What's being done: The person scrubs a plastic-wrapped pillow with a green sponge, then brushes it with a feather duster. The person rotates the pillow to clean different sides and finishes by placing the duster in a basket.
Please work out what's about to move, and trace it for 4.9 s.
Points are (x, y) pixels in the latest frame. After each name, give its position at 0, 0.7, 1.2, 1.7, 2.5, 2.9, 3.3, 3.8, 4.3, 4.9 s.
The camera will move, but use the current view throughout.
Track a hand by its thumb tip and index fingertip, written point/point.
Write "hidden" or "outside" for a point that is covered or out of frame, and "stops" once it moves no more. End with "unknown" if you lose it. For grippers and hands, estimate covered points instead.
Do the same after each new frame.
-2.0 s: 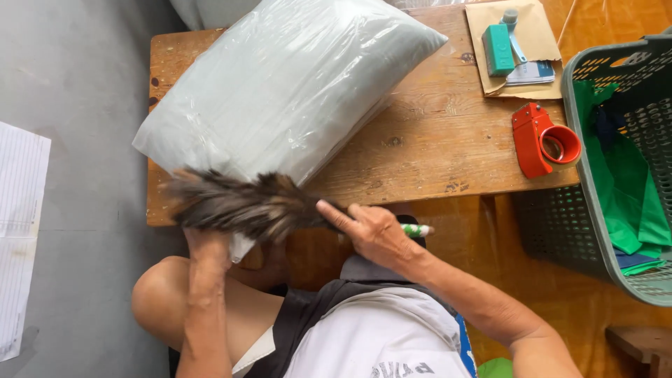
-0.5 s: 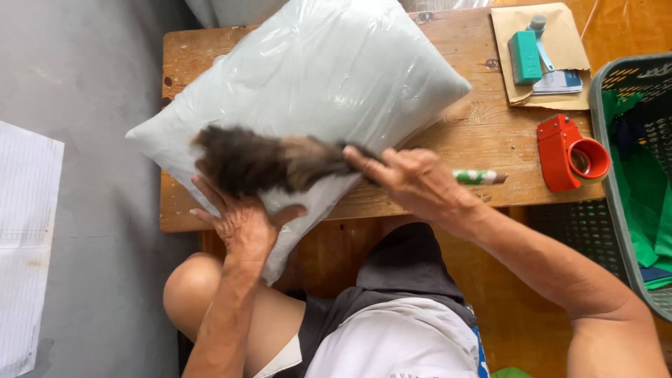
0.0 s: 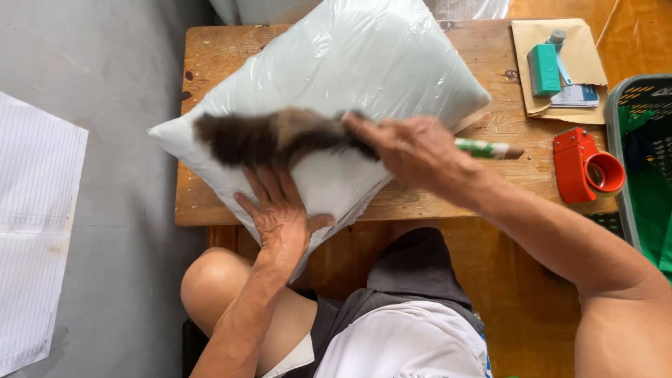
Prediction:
plastic-wrapped white pillow: (326, 103) (322, 122) (326, 119) (328, 126) (336, 125) (336, 126) (341, 107) (355, 108) (367, 110) (371, 111)
brown feather duster: (310, 134) (393, 69) (449, 24) (572, 72) (335, 238) (313, 128) (394, 246) (340, 270) (375, 172) (394, 170)
left hand: (338, 220)/(275, 165) (336, 230)/(290, 171) (338, 226)/(288, 169) (341, 217)/(264, 156) (219, 186)/(250, 193) (232, 201)/(263, 180) (243, 189)/(268, 156) (279, 150)/(293, 151) (299, 158)/(297, 165) (322, 159)/(316, 162)

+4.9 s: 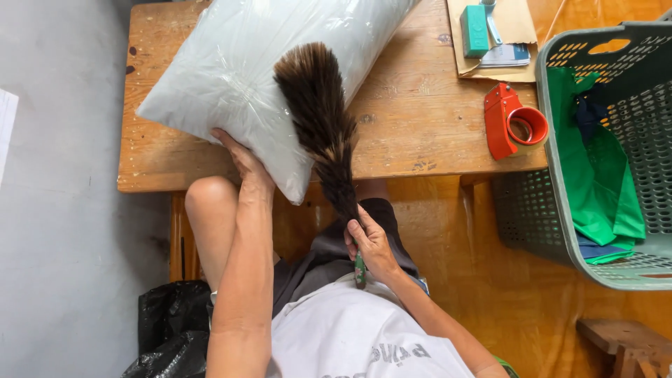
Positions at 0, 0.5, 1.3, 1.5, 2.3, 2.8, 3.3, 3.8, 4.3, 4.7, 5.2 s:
plastic-wrapped white pillow: (271, 65) (279, 48) (289, 25) (292, 17) (281, 52) (266, 52) (277, 49) (293, 52) (286, 44) (291, 46) (293, 45)
brown feather duster: (326, 134) (319, 108) (355, 60) (348, 53) outside (132, 4) (274, 122) (306, 115) (241, 47) (187, 66) (220, 45)
left hand: (209, 104)/(234, 122) (212, 84)/(232, 116) (221, 56)/(235, 104) (218, 40)/(237, 92) (265, 129)/(243, 121) (251, 134)/(231, 118) (202, 167)/(228, 118) (217, 159)/(259, 141) (286, 140)/(249, 119) (292, 146)/(255, 122) (301, 147)/(261, 120)
right hand: (353, 224)/(349, 202) (366, 189)/(364, 166) (403, 130)/(400, 108) (389, 135)/(379, 110) (361, 37)/(331, 14) (261, 32)/(213, 5) (339, 89)/(336, 110) (383, 97)/(367, 93) (314, 56)/(295, 47) (260, 27)/(253, 34) unknown

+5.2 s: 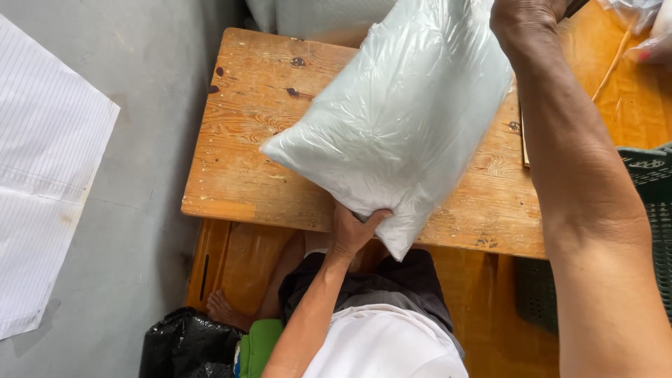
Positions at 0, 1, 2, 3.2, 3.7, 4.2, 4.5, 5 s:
plastic-wrapped white pillow: (404, 118) (387, 119) (382, 117) (377, 135) (358, 133) (366, 152) (372, 147) (369, 156)
brown feather duster: (358, 116) (417, 90) (433, 117) (381, 195) (477, 143) (438, 156) (391, 162) (437, 84)
left hand: (387, 211)/(351, 176) (369, 199)/(335, 169) (296, 195)/(320, 163) (318, 242)/(324, 248) (253, 219)/(272, 226) (315, 218)/(245, 195) (352, 228)/(300, 197) (356, 244)/(300, 223)

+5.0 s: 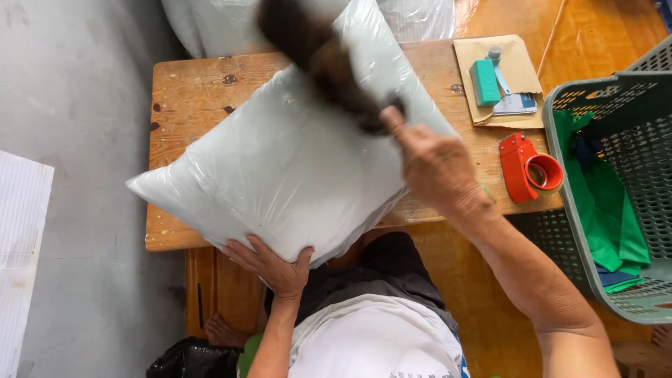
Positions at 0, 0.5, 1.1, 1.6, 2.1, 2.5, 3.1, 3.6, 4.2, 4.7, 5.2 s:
plastic-wrapped white pillow: (302, 155) (308, 148) (302, 154) (325, 130) (259, 188) (236, 174) (299, 136) (307, 141) (290, 123) (280, 133) (280, 133)
brown feather duster: (334, 71) (426, 71) (464, 198) (306, 257) (482, 78) (377, 112) (466, 84) (496, 76) (417, 72) (342, 98) (359, 107)
left hand: (314, 243)/(248, 237) (312, 252)/(246, 241) (295, 296)/(259, 280) (270, 260)/(260, 257) (84, 310)/(71, 309) (95, 332)/(93, 252) (242, 218)/(169, 207) (242, 226)/(172, 218) (234, 183)/(167, 166) (226, 168)/(159, 165) (268, 211)/(206, 198)
right hand: (408, 144)/(383, 117) (495, 116)/(475, 90) (451, 256)/(449, 255) (402, 262)/(393, 241) (449, 143)/(453, 142) (367, 117)/(364, 106) (462, 139)/(457, 139) (496, 149)/(497, 119) (422, 134)/(420, 109) (388, 169)/(371, 152) (394, 174)/(388, 146)

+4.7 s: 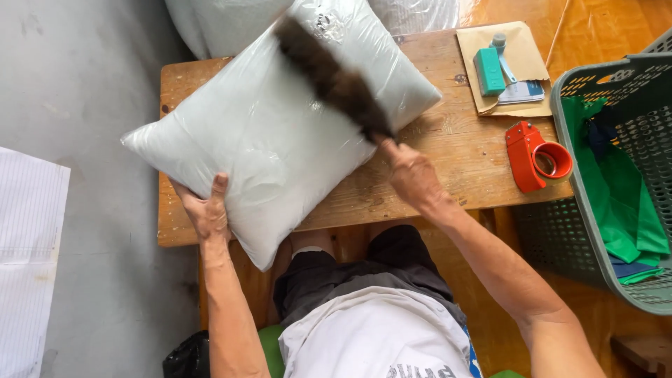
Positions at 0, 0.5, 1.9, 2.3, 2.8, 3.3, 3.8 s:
plastic-wrapped white pillow: (284, 126) (284, 126) (253, 110) (262, 139) (272, 140) (273, 134) (273, 141)
brown feather duster: (344, 89) (361, 97) (413, 64) (412, 101) (418, 114) (430, 48) (379, 47)
left hand: (232, 161)/(169, 160) (274, 203)/(214, 192) (153, 147)/(166, 177) (181, 196)/(164, 194) (262, 181)/(205, 132) (269, 193)/(209, 147) (272, 194)/(211, 149)
right hand: (392, 159)/(375, 144) (398, 164)/(391, 136) (410, 139)/(424, 115) (433, 168)/(437, 144) (432, 150)/(437, 123) (429, 101)/(434, 67) (413, 113)/(407, 82)

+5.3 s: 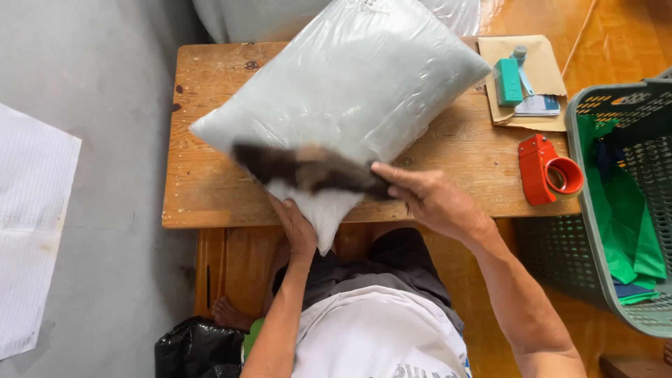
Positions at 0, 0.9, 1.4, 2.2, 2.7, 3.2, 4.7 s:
plastic-wrapped white pillow: (341, 105) (333, 115) (345, 93) (353, 102) (345, 108) (345, 109) (341, 71)
brown feather duster: (323, 171) (243, 89) (222, 150) (263, 156) (315, 224) (333, 271) (322, 159)
left hand: (290, 201)/(290, 194) (292, 203)/(267, 183) (293, 203)/(266, 183) (296, 200)/(280, 186) (242, 222)/(268, 184) (246, 222)/(283, 190) (264, 172)/(294, 174)
right hand: (394, 189)/(376, 164) (317, 78)/(288, 69) (260, 135)/(253, 139) (301, 163)/(280, 162) (366, 233)/(341, 218) (410, 296)/(393, 277) (397, 215)/(386, 196)

